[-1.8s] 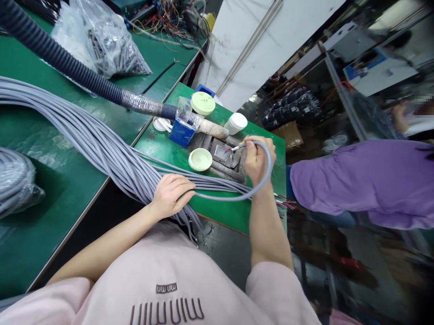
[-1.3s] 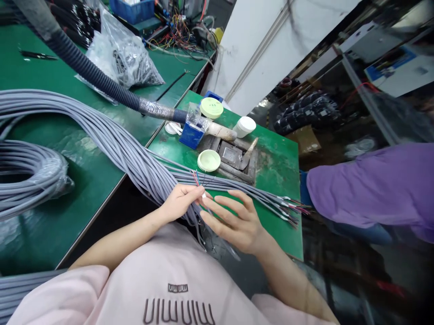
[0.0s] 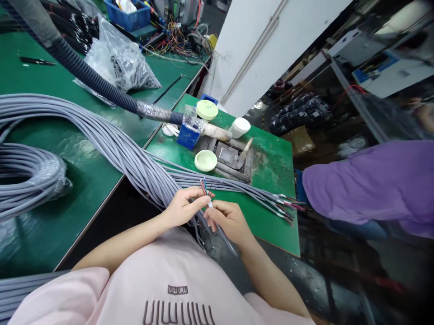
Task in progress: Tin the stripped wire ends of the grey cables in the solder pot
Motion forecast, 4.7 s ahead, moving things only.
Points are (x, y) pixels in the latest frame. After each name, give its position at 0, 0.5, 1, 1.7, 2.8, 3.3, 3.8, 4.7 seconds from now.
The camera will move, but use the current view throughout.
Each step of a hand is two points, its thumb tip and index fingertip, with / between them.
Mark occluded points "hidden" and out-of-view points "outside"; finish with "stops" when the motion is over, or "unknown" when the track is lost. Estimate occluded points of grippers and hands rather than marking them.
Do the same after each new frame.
grey cable with stripped wire ends: (225, 238) (220, 238) (226, 237) (227, 235) (258, 201) (253, 198) (253, 196) (268, 220)
left hand: (211, 197)/(208, 206) (203, 186)/(199, 190) (204, 191)/(201, 193) (203, 190)/(201, 192) (211, 188)/(213, 186) stops
right hand: (206, 207)/(207, 220) (202, 207)/(208, 220) (203, 195)/(205, 196) (204, 189)/(207, 190) (238, 160)/(241, 163) (235, 157)/(238, 160) (234, 157)/(236, 158) (250, 180)/(248, 181)

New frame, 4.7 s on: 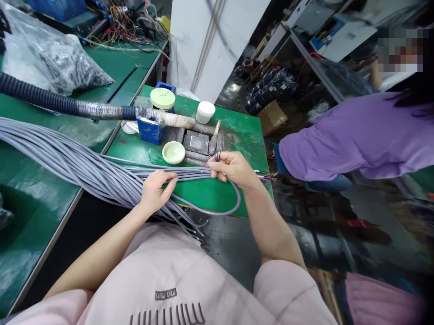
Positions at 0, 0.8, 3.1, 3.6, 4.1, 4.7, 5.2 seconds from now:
grey cable with stripped wire ends: (239, 199) (238, 183) hidden hidden hidden hidden hidden
grey cable with stripped wire ends: hidden hidden hidden hidden (178, 216) (187, 216) (189, 212)
left hand: (176, 179)/(178, 178) (184, 187)/(182, 181) unknown
right hand: (207, 164)/(208, 167) (240, 232)/(240, 226) unknown

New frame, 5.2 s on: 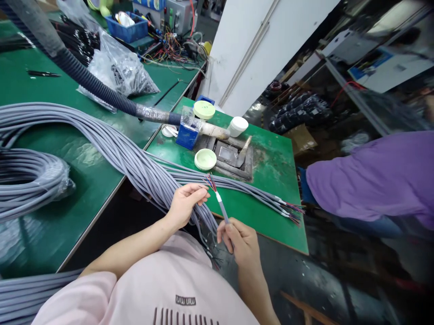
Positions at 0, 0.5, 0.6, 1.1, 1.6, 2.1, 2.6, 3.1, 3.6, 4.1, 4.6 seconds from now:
grey cable with stripped wire ends: (225, 216) (214, 215) (212, 216) (224, 236) (230, 233) (247, 207) (242, 196) (243, 196) (255, 200) (252, 194) (251, 192)
left hand: (208, 189)/(207, 189) (204, 186)/(204, 186) (205, 185)/(204, 185) (214, 197)/(207, 198) (215, 195)/(209, 198) (198, 190)/(200, 188) (198, 193)/(201, 193) stops
right hand: (226, 221)/(219, 236) (213, 225)/(211, 238) (211, 224)/(211, 238) (213, 218)/(206, 199) (214, 194)/(211, 196) (217, 159)/(220, 167) (207, 155)/(209, 161) (210, 154)/(213, 159) (238, 157)/(239, 163) (239, 153)/(238, 159) (235, 153)/(235, 158)

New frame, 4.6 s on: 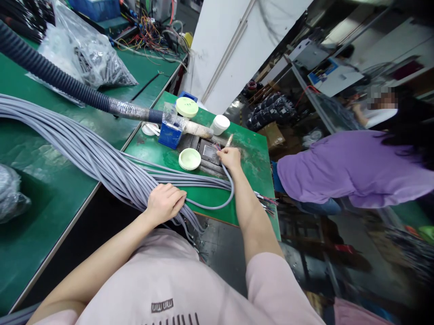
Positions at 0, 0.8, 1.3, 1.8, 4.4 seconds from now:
grey cable with stripped wire ends: (233, 190) (226, 198) (234, 194) (233, 191) (239, 205)
left hand: (184, 195)/(185, 195) (184, 196)/(184, 195) (183, 196)/(184, 195) (184, 196)/(185, 195) (184, 234)/(188, 233)
right hand: (218, 152)/(218, 157) (190, 155)/(192, 160) (211, 148)/(212, 155) (219, 151)/(218, 156) (229, 168)/(226, 175)

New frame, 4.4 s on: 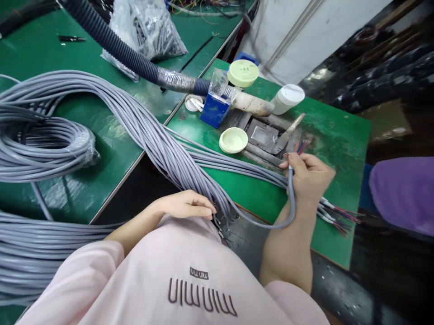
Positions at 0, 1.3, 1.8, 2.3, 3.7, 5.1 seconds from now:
grey cable with stripped wire ends: (292, 204) (254, 225) (256, 222) (256, 223) (260, 224) (255, 220)
left hand: (213, 215)/(216, 216) (186, 209)/(184, 208) unknown
right hand: (287, 156)/(281, 164) (243, 178)/(241, 189) (244, 176)/(242, 185) (245, 176)/(244, 187) (250, 179)/(247, 193) (263, 173)/(254, 180)

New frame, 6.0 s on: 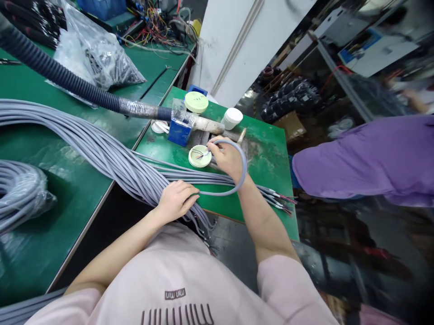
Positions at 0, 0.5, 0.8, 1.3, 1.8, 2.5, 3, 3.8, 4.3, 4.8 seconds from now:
grey cable with stripped wire ends: (243, 164) (256, 160) (253, 152) (250, 153) (233, 235) (226, 243) (216, 235) (245, 195) hidden hidden
grey cable with stripped wire ends: hidden hidden hidden hidden hidden hidden hidden hidden (248, 208) (234, 245)
left hand: (198, 197)/(201, 193) (198, 197)/(202, 192) (196, 196)/(202, 188) (197, 195)/(201, 189) (205, 196)/(212, 193) (206, 200)/(209, 203) (206, 200)/(204, 211) (207, 193)/(205, 190) (212, 206)/(212, 206) (218, 205)/(218, 200)
right hand: (210, 143)/(206, 148) (224, 137)/(221, 141) (237, 132)/(234, 136) (233, 132)/(230, 136) (216, 214)/(208, 211) (211, 222)/(207, 219) (209, 232)/(199, 229) (225, 238)/(217, 228) (284, 207)/(272, 204) (232, 219)/(221, 223)

